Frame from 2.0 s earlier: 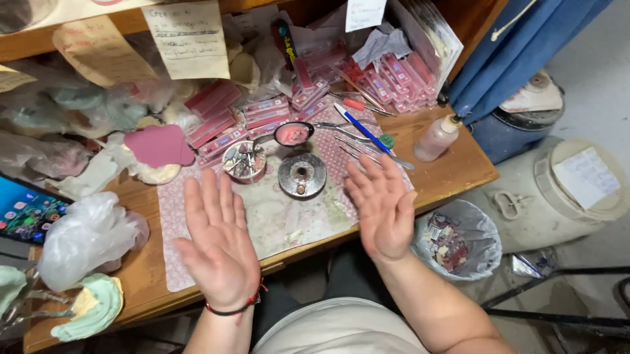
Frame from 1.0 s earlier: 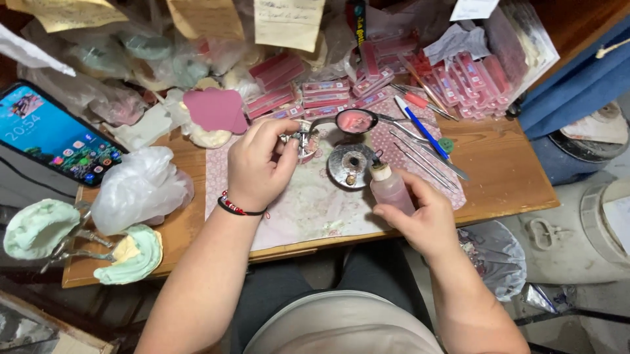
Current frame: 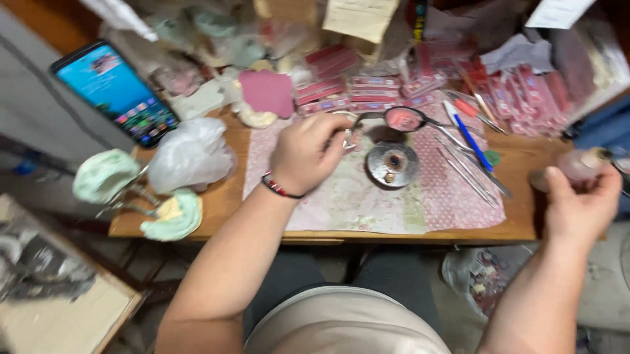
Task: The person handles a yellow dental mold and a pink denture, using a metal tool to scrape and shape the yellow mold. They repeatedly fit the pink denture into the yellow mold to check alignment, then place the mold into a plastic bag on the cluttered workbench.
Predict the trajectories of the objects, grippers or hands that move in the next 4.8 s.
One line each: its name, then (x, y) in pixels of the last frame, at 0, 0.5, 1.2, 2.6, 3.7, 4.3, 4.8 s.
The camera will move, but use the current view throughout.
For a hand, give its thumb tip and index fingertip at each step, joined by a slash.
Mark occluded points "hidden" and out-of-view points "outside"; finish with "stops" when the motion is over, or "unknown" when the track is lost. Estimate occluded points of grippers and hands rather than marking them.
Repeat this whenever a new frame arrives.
small translucent torch bottle: (579, 167) hidden hidden (506, 202) stops
translucent plastic bag: (191, 154) (191, 154) (201, 167) (238, 178) (226, 195) (200, 174) (231, 182)
left hand: (342, 132)/(348, 124) (294, 245)/(301, 236) (202, 201)/(174, 158) (211, 232)/(186, 215) (178, 231)/(118, 220) (185, 198)/(188, 196) (227, 218)/(210, 209)
right hand: (551, 168)/(588, 160) (518, 215)/(517, 208) (203, 168)/(200, 158) (258, 198)/(258, 197) (273, 176)/(286, 172) (211, 224)/(219, 221) (273, 193)/(272, 189)

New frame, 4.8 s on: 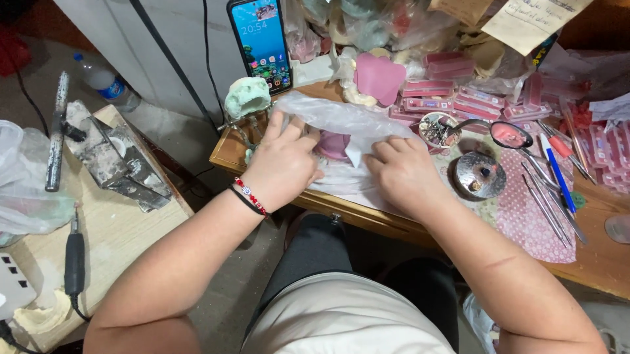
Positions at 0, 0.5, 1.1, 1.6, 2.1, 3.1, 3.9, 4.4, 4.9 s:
translucent plastic bag: (340, 143) (348, 139) (348, 141) (348, 141) (356, 134) (345, 137) stops
white paper slip: (355, 152) (358, 154) (378, 135) (379, 114) (369, 140) (373, 144) stops
pink denture with teeth: hidden hidden hidden hidden hidden (322, 170) (225, 255) (297, 214) (366, 203)
yellow dental mold: (42, 317) (42, 317) (42, 317) (42, 317) (42, 317) (42, 317) (40, 312) (266, 236) (326, 229)
left hand: (322, 174)/(310, 161) (338, 161)/(347, 138) (364, 149)/(355, 99) (331, 124)/(342, 130) (358, 129)/(343, 114) (305, 224)/(295, 211) (40, 336)/(14, 336) (259, 261)/(249, 255) (333, 259)/(282, 198)
right hand: (370, 165)/(369, 161) (358, 173)/(361, 137) (389, 138)/(386, 119) (401, 140)/(386, 132) (365, 157)/(367, 158) (333, 181)/(334, 172) (240, 267)/(235, 256) (298, 234)/(301, 225) (364, 226)/(374, 219)

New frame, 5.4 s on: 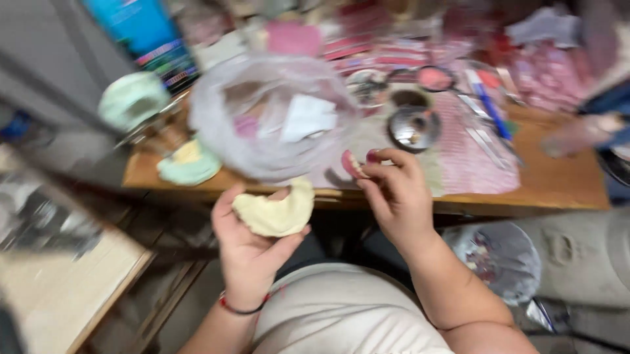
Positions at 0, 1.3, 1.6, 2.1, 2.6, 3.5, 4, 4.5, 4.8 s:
pink denture with teeth: (356, 164) (387, 163) stops
yellow dental mold: (275, 211) (352, 209) (351, 218) (350, 222) stops
metal scraping tool: (508, 149) (526, 144) (410, 210) (385, 228) (389, 228) (384, 229) (381, 224) stops
left hand: (301, 238)/(244, 191) (361, 214)/(347, 182) (363, 224)/(350, 203) (364, 229)/(351, 209) (366, 230)/(355, 212) (367, 230)/(357, 214) (368, 224)/(358, 212) (359, 224)/(348, 208) (359, 224)/(350, 209)
right hand: (365, 177)/(365, 169) (532, 161)/(537, 148) (431, 226)/(427, 211) (405, 238)/(401, 235) (405, 239)/(403, 235) (399, 237)/(397, 236) (395, 236)/(395, 231) (397, 223)/(394, 229) (395, 223)/(393, 230)

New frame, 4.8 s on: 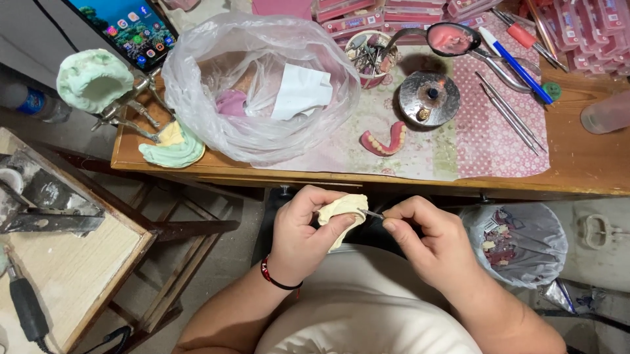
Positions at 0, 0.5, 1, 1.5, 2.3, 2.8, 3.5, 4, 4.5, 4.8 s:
yellow dental mold: (344, 211) (341, 210) (337, 207) (339, 209) (332, 206) (334, 210) (329, 208) (330, 215) (332, 215) (331, 208)
metal scraping tool: (373, 214) (370, 209) (368, 213) (369, 211) (380, 198) (379, 207) (360, 219) (366, 223) (368, 219) (371, 213)
left hand: (349, 214)/(339, 198) (348, 212)/(337, 195) (349, 213)/(333, 197) (347, 213)/(333, 198) (339, 205)/(320, 184) (340, 215)/(326, 182) (334, 216)/(316, 198) (340, 221)/(332, 207) (343, 217)/(341, 200) (338, 214)/(324, 195)
right hand: (388, 215)/(386, 221) (382, 214)/(380, 213) (386, 218)/(381, 221) (384, 213)/(381, 217) (398, 206)/(390, 197) (396, 219)/(392, 212) (376, 229)/(380, 227) (386, 230)/(388, 230) (383, 227)/(386, 228) (385, 222)/(390, 225)

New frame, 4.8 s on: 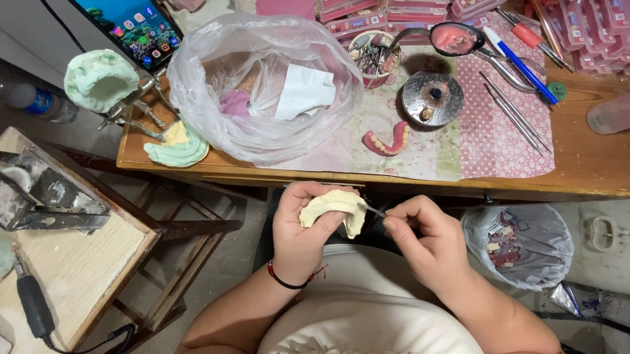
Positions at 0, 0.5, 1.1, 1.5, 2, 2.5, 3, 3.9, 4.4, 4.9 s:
yellow dental mold: (335, 206) (333, 206) (330, 201) (345, 203) (342, 208) (323, 200) (334, 198) (334, 200) (330, 204) (328, 202)
metal scraping tool: (375, 211) (368, 213) (377, 208) (382, 199) (376, 206) (372, 223) (350, 233) (353, 231) (352, 237) (357, 230)
left hand: (342, 213)/(328, 194) (339, 214)/(323, 199) (333, 202)/(318, 172) (349, 223)/(337, 172) (348, 223)/(343, 179) (319, 194)/(321, 153) (333, 192)/(342, 160) (332, 189)/(341, 166) (328, 191)/(337, 166) (323, 189)/(332, 168)
right hand: (389, 221)/(394, 224) (380, 224)/(385, 222) (372, 222)/(371, 207) (378, 215)/(378, 225) (373, 221)/(372, 227) (375, 229)/(375, 226) (364, 233)/(371, 237) (363, 233)/(374, 239) (364, 236)/(373, 241) (367, 232)/(377, 235)

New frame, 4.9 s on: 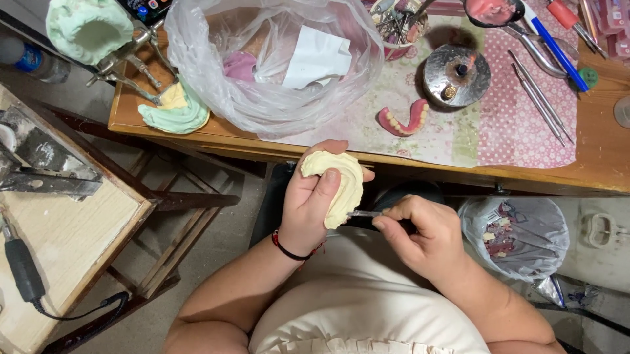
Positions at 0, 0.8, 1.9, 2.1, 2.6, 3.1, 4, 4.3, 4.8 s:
yellow dental mold: (338, 182) (340, 180) (337, 181) (337, 181) (343, 181) (353, 183) (349, 190) (358, 195) (357, 200)
metal scraping tool: (365, 213) (368, 204) (374, 195) (371, 194) (375, 185) (380, 188) (379, 191) (371, 207) (372, 203)
left hand: (334, 168)/(344, 147) (336, 167)/(345, 148) (345, 184)/(331, 152) (345, 187)/(329, 157) (354, 185)/(334, 161) (355, 201)/(346, 142) (340, 195)/(348, 144) (350, 199)/(359, 155) (346, 202)/(359, 170)
right hand: (376, 217)/(386, 220) (379, 209)/(389, 212) (393, 206)/(389, 206) (388, 204)/(387, 204) (389, 196)/(391, 192) (397, 193)/(389, 192) (397, 202)/(397, 197) (385, 210)/(386, 210) (387, 205)/(392, 209)

